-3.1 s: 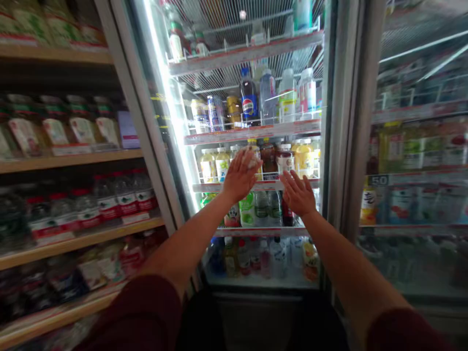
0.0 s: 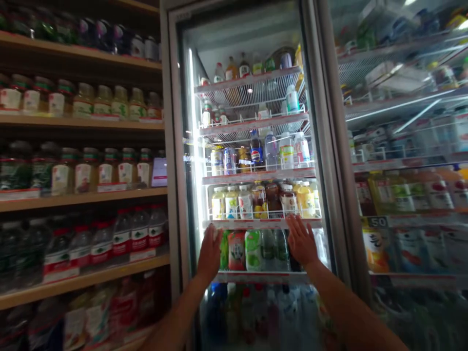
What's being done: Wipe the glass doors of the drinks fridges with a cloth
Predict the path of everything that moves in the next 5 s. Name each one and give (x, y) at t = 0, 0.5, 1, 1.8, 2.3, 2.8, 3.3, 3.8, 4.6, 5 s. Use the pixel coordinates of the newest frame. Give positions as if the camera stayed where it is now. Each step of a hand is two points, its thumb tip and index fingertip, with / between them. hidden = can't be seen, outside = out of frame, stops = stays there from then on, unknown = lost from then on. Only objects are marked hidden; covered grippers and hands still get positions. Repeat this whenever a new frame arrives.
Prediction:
beige patterned cloth: (216, 236) (241, 209) (269, 190) (269, 197) (254, 186) (239, 180) (251, 165) (263, 169) (299, 168) (310, 176)
left hand: (213, 247)/(223, 231) (246, 216)/(250, 201) (270, 201)/(281, 191) (236, 198)/(232, 183) (226, 206)/(223, 193) stops
right hand: (292, 234)/(287, 218) (297, 206)/(294, 191) (300, 213)/(296, 199) (268, 209)/(262, 202) (253, 198)/(244, 187) (241, 192)/(230, 183) (250, 180)/(241, 171) (264, 182)/(255, 173) (298, 181)/(292, 170) (310, 190)/(302, 178)

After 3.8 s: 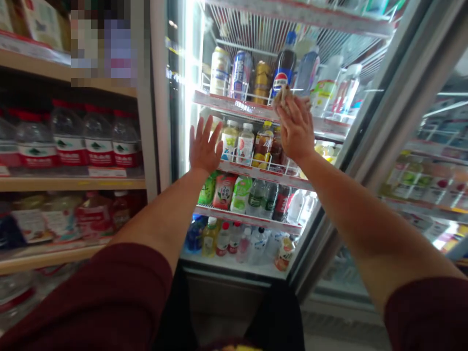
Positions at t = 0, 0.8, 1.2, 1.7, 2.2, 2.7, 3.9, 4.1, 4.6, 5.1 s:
beige patterned cloth: (290, 102) (338, 118) (346, 133) (309, 157) (282, 157) (257, 155) (310, 141) (298, 155) (315, 143) (270, 146)
right hand: (284, 124)/(275, 107) (329, 135)/(324, 120) (335, 151)/(334, 133) (305, 172)/(298, 158) (280, 175)/(269, 161) (259, 168)/(244, 154) (305, 157)/(301, 140) (295, 170)/(289, 156) (307, 160)/(308, 141) (271, 161)/(261, 146)

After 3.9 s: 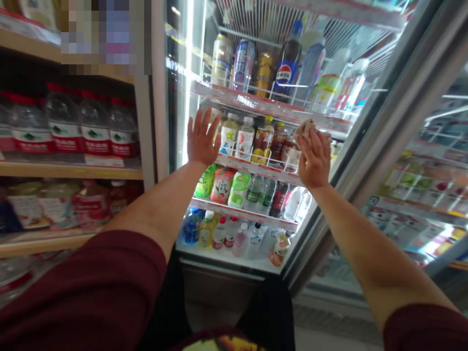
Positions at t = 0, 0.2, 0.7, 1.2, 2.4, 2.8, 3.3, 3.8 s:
beige patterned cloth: (310, 137) (298, 151) (316, 139) (270, 141) (232, 137) (237, 145) (235, 159) (236, 172)
left hand: (223, 136)/(221, 114) (222, 137)/(221, 115) (221, 136)/(221, 115) (221, 137)/(220, 115) (227, 146)/(229, 131) (225, 145)/(228, 132) (234, 160)/(232, 145) (244, 170)/(248, 169)
right hand: (305, 153)/(301, 135) (293, 166)/(288, 151) (307, 156)/(308, 136) (270, 156)/(260, 140) (230, 151)/(225, 123) (278, 154)/(272, 136) stops

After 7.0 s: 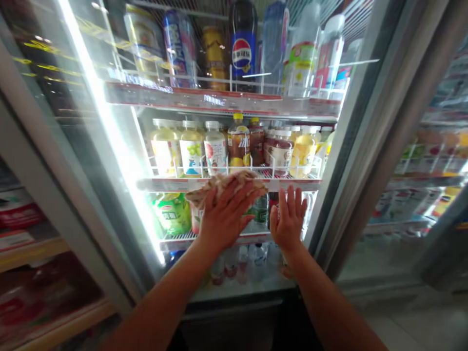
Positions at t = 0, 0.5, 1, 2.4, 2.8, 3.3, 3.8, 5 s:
beige patterned cloth: (226, 192) (222, 223) (233, 232) (197, 257) (166, 276) (151, 252) (174, 224) hidden
left hand: (250, 214)/(259, 191) (244, 238)/(248, 219) (254, 246)/(252, 223) (217, 262)/(207, 246) (194, 269)/(172, 259) (184, 247)/(159, 234) (202, 229)/(192, 208) unknown
right hand: (273, 208)/(282, 191) (275, 213)/(281, 195) (272, 213)/(273, 194) stops

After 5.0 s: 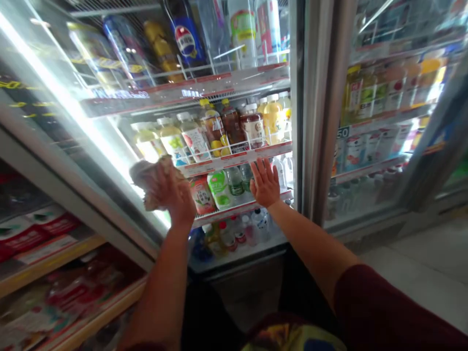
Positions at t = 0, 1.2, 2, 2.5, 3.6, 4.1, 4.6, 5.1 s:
beige patterned cloth: hidden (145, 155) (100, 153) (125, 153) (197, 201) (207, 220) (184, 227) (171, 227)

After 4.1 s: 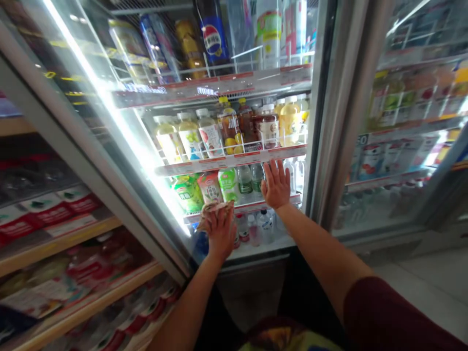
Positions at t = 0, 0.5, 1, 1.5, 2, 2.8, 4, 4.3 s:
beige patterned cloth: (215, 214) (193, 218) (180, 218) (199, 217) (201, 220) (234, 178) (243, 169) (245, 166)
left hand: (230, 221)/(227, 207) (215, 221)/(204, 208) (206, 218)/(190, 207) (217, 221)/(208, 208) (220, 225)/(211, 212) (241, 187)/(235, 167) (219, 177)/(215, 154) (205, 175)/(198, 157)
right hand: (263, 181)/(263, 165) (263, 181)/(263, 164) (263, 181)/(263, 165) (263, 181)/(264, 164) (263, 181)/(263, 165) (249, 180)/(245, 158) (240, 184)/(233, 168) (242, 180)/(234, 166)

